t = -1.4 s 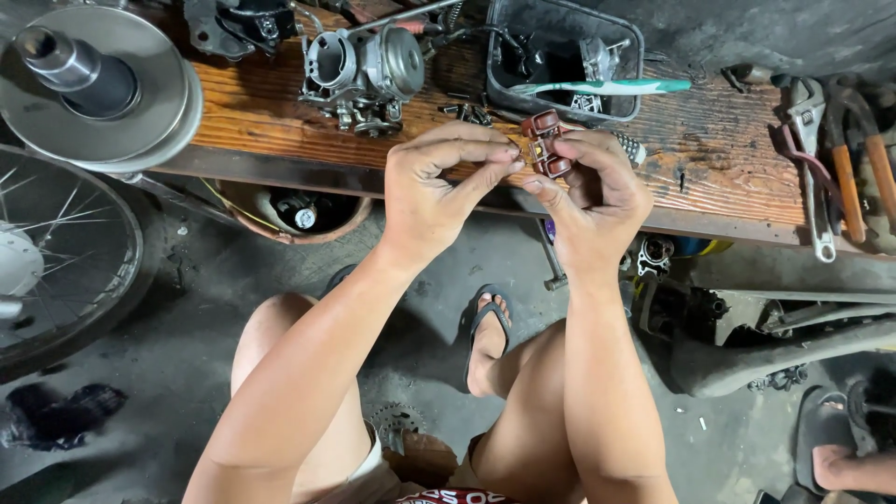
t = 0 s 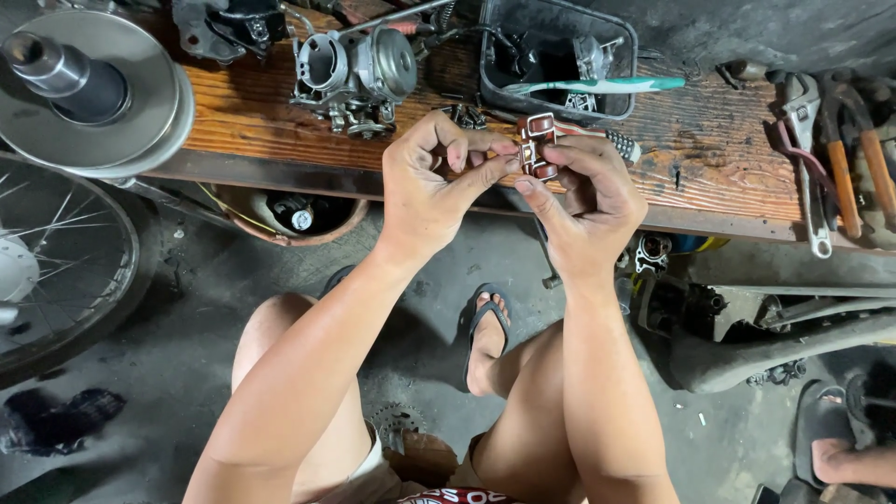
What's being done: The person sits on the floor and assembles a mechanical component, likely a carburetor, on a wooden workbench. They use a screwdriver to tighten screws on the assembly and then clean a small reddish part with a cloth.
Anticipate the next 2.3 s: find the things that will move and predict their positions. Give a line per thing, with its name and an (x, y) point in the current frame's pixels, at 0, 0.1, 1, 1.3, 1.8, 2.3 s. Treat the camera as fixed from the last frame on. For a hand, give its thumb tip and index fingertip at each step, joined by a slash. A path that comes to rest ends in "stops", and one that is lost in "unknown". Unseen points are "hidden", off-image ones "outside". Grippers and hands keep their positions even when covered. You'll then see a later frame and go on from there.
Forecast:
reddish-brown carburetor float: (538, 146) (538, 145) (529, 153) (521, 155) stops
left hand: (520, 158)/(468, 170) (519, 154)/(468, 170) (507, 159)/(462, 173) (498, 159)/(453, 178) (489, 159)/(449, 170) (489, 158)/(457, 165)
right hand: (518, 174)/(547, 152) (518, 175)/(547, 153) (510, 179)/(538, 159) (503, 183)/(531, 163) (498, 178)/(527, 158) (497, 180)/(524, 158)

